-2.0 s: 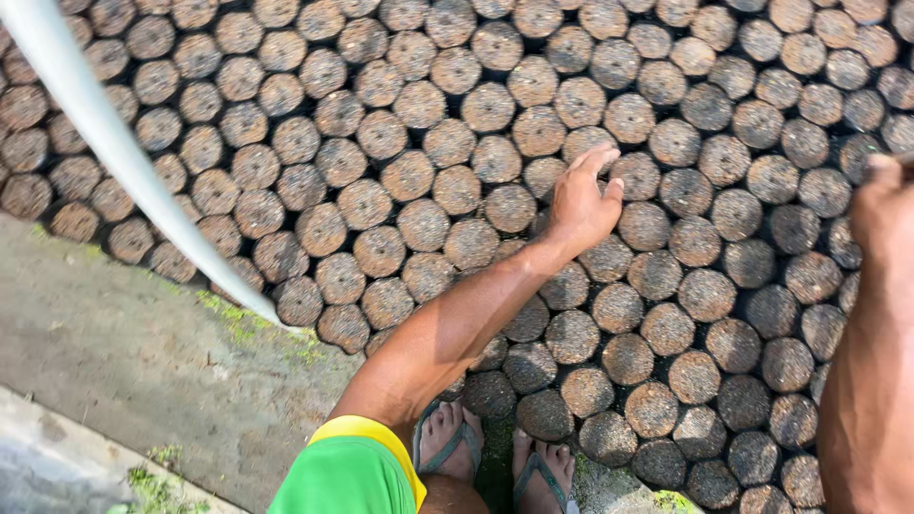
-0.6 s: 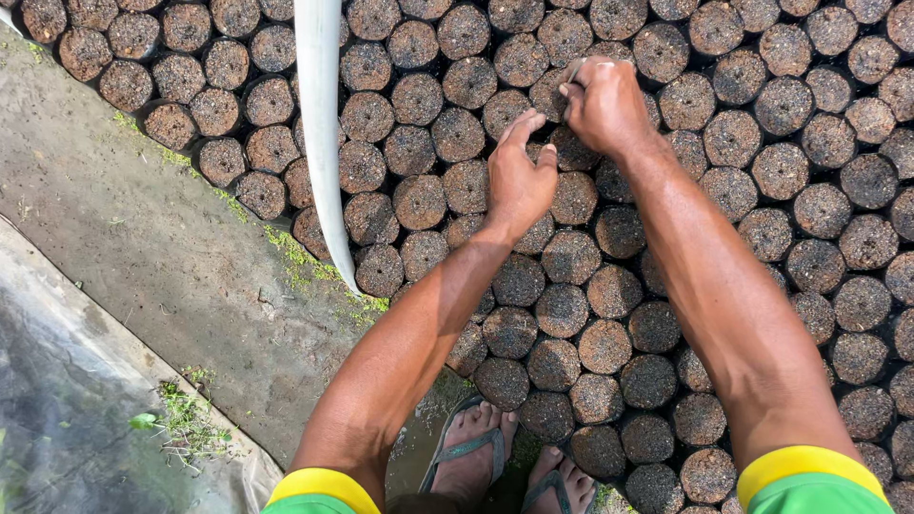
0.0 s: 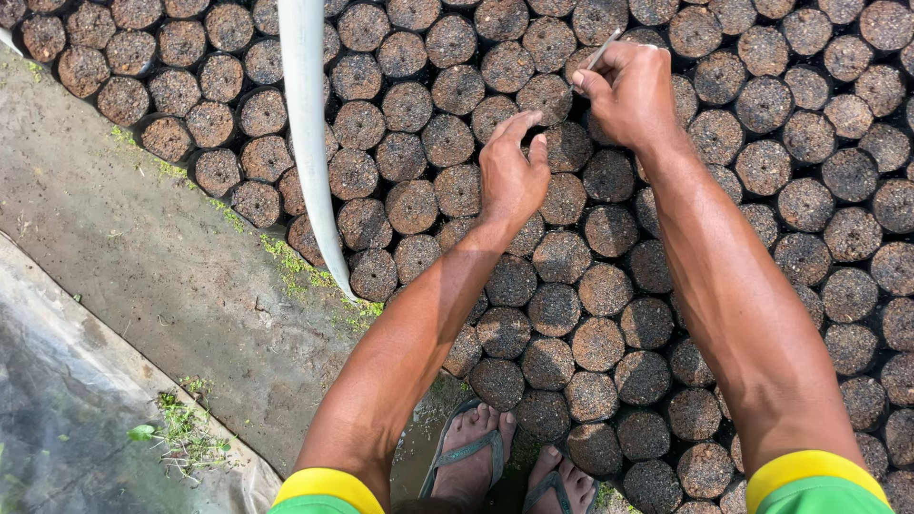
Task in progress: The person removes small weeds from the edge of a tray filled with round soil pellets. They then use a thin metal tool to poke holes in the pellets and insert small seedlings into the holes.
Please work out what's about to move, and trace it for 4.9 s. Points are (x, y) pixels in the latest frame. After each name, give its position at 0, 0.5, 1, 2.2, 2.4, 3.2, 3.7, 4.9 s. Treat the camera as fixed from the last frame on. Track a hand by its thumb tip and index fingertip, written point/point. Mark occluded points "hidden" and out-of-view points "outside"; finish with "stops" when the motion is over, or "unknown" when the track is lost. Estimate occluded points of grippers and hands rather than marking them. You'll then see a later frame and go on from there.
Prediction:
thin metal poking tool: (598, 56) (608, 101) (607, 107) (589, 117) (577, 132) (639, 146) (616, 161) (676, 201)
left hand: (540, 140)/(537, 115) (542, 137)/(565, 119) (533, 130)/(547, 115) (515, 184)/(530, 159) (537, 166)/(540, 125) (578, 185)/(580, 144) (583, 191)/(586, 152) (625, 217)/(633, 180)
right hand: (577, 75)/(587, 77) (589, 120)/(601, 125) (589, 126)/(597, 127) (577, 133)/(585, 138) (575, 142)/(576, 140) (619, 161)/(619, 165) (611, 174)/(616, 174) (653, 212)/(675, 217)

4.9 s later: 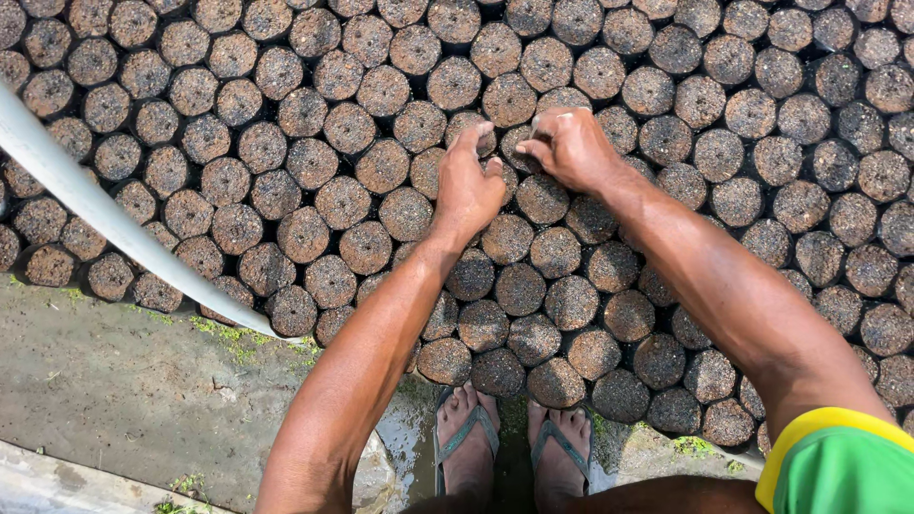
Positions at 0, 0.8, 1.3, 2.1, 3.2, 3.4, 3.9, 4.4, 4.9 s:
thin metal poking tool: (536, 130) (605, 153) (628, 143) (648, 171) (706, 177) (697, 179) (801, 188) (775, 195) (806, 189)
left hand: (493, 162)/(487, 126) (545, 172)/(545, 137) (567, 181)/(567, 143) (599, 192)/(604, 156) (648, 200)/(657, 162) (651, 202)/(660, 164) (690, 211)/(703, 173) (698, 215)/(714, 178) (713, 215)/(729, 177)
right hand: (521, 148)/(542, 144) (591, 164)/(592, 164) (606, 157)/(611, 163) (638, 179)/(640, 181) (697, 184)/(693, 187) (679, 188)/(696, 197) (777, 192)/(777, 198) (764, 201)/(756, 203) (780, 195)/(784, 202)

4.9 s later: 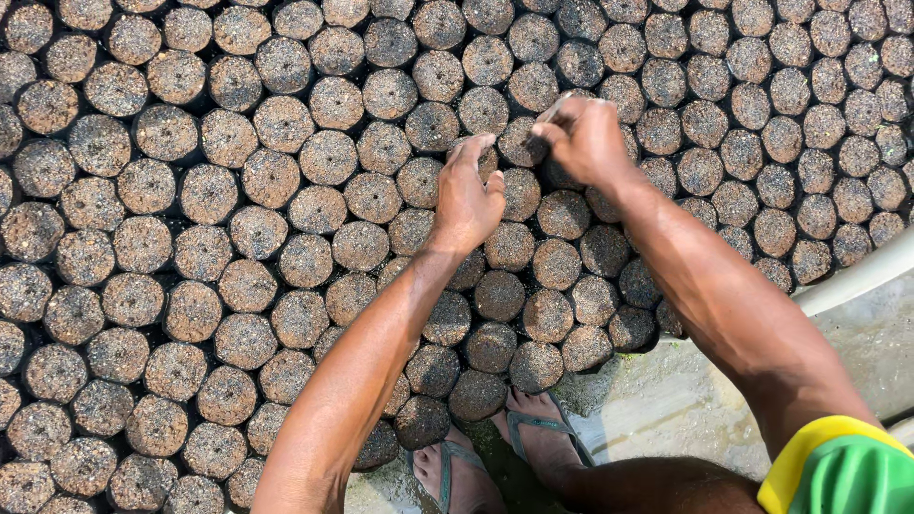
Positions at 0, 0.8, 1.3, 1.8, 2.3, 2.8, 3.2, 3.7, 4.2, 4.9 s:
thin metal poking tool: (553, 111) (594, 112) (678, 66) (632, 96) (448, 144) (171, 217) (63, 280) (100, 287) (79, 279) (153, 275)
left hand: (496, 176)/(488, 135) (520, 174)/(514, 134) (536, 173)/(530, 134) (541, 179)/(535, 140) (470, 202)/(458, 166) (195, 299)/(152, 279) (108, 370)/(55, 357) (119, 371)/(67, 354) (128, 359)/(83, 344) (157, 336)/(112, 316)
right hand: (538, 126)/(545, 129) (592, 114)/(582, 118) (652, 76)/(649, 77) (626, 99)/(625, 106) (610, 96)/(615, 99) (171, 236)/(178, 236) (70, 297)/(76, 295) (113, 291)/(109, 296) (86, 301)/(99, 293) (165, 287)/(159, 286)

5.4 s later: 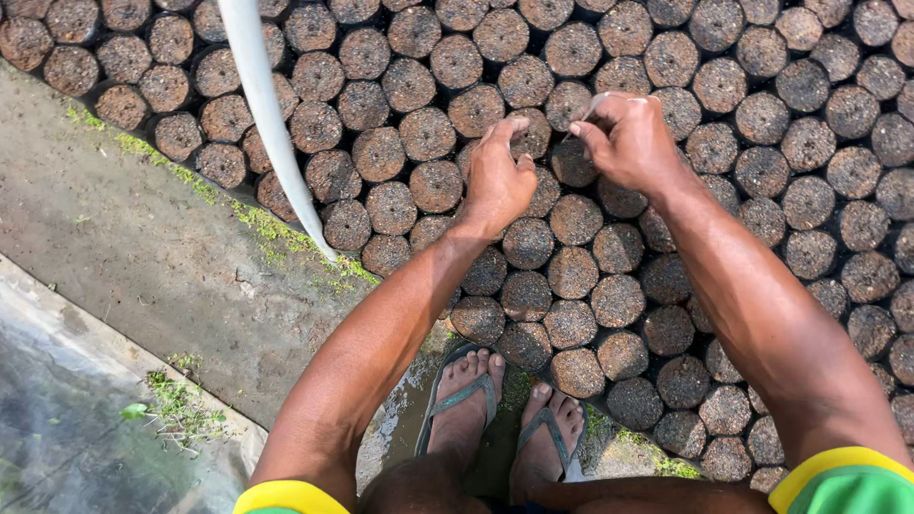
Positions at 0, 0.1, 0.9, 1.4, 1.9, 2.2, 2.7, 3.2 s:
thin metal poking tool: (588, 111) (602, 122) (582, 146) (661, 164) (638, 186) (655, 182) (706, 215) (671, 226)
left hand: (524, 156)/(522, 122) (533, 158)/(534, 122) (552, 168)/(556, 132) (591, 178)/(601, 142) (605, 192)/(615, 158) (615, 198)/(628, 164) (647, 221)/(663, 190) (648, 231)/(664, 201)
right hand: (575, 126)/(584, 132) (587, 137)/(593, 142) (566, 160)/(586, 160) (639, 175)/(639, 171) (628, 194)/(632, 190) (635, 191)/(643, 189) (685, 223)/(685, 219) (663, 232)/(678, 237)

